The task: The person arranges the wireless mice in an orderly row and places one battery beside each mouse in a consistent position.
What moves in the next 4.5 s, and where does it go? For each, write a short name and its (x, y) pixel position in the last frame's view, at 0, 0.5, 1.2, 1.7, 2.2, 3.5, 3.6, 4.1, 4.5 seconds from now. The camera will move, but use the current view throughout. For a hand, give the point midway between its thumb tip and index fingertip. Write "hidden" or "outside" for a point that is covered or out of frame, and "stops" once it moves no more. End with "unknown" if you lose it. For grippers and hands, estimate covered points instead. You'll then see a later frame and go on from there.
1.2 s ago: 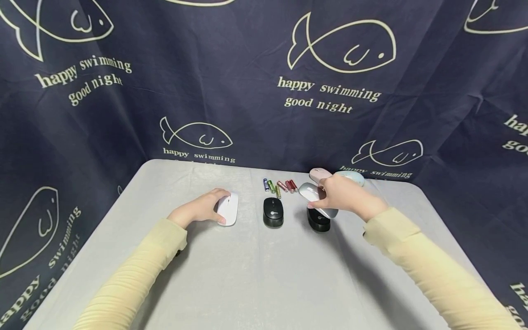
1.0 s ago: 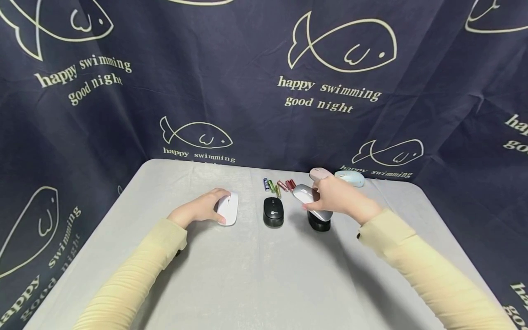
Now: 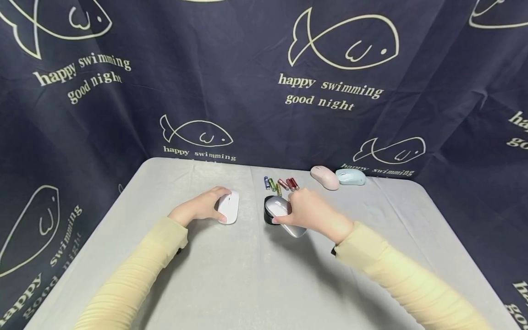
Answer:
silver wireless mouse: (285, 216) (270, 224) (251, 243) (238, 248) (234, 251) stops
right hand: (288, 221) (272, 228) (253, 245) (240, 249) (235, 252) (236, 247) (236, 250) (237, 258) (236, 260)

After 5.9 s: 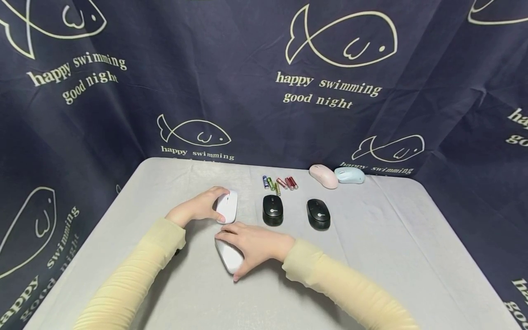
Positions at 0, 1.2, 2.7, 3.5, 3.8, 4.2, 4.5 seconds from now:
right hand: (229, 259) (220, 255) (216, 258) (218, 257) (219, 255) (228, 249) (234, 242)

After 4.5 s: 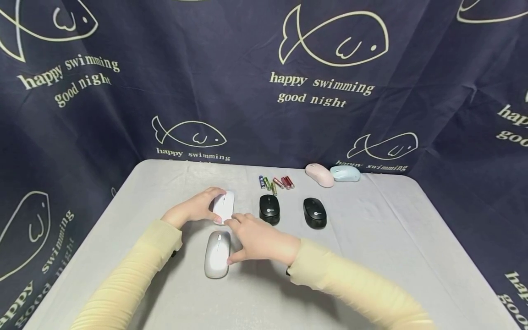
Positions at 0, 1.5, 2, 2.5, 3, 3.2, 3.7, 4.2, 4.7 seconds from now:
right hand: (231, 243) (280, 195) (288, 190) (295, 186) (302, 182) (306, 180) (313, 178) (319, 174) (321, 172)

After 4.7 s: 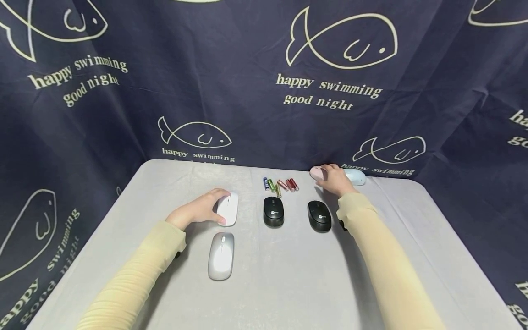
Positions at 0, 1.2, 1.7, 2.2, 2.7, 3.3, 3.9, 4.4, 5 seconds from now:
pink wireless mouse: (323, 177) (323, 176) (323, 177) (324, 177) (326, 176) (326, 174) (327, 175) (325, 179) (321, 188)

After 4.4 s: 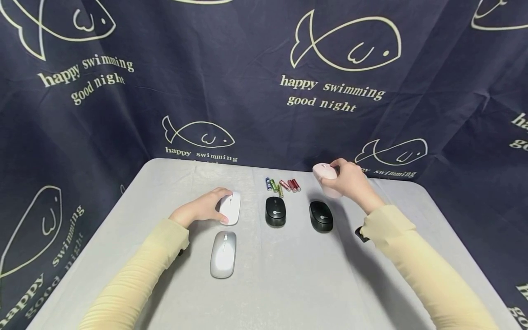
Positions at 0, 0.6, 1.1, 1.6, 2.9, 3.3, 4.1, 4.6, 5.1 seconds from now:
pink wireless mouse: (328, 180) (324, 188) (320, 198) (313, 209) (289, 238) (283, 243) (278, 253) stops
right hand: (334, 173) (328, 180) (325, 190) (317, 202) (290, 233) (285, 238) (279, 248) stops

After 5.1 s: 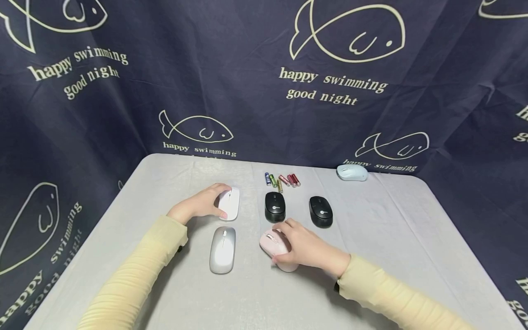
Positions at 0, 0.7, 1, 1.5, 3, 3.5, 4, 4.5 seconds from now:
right hand: (278, 246) (280, 250) (281, 259) (282, 258) (277, 253) (278, 249) (276, 250) (275, 254)

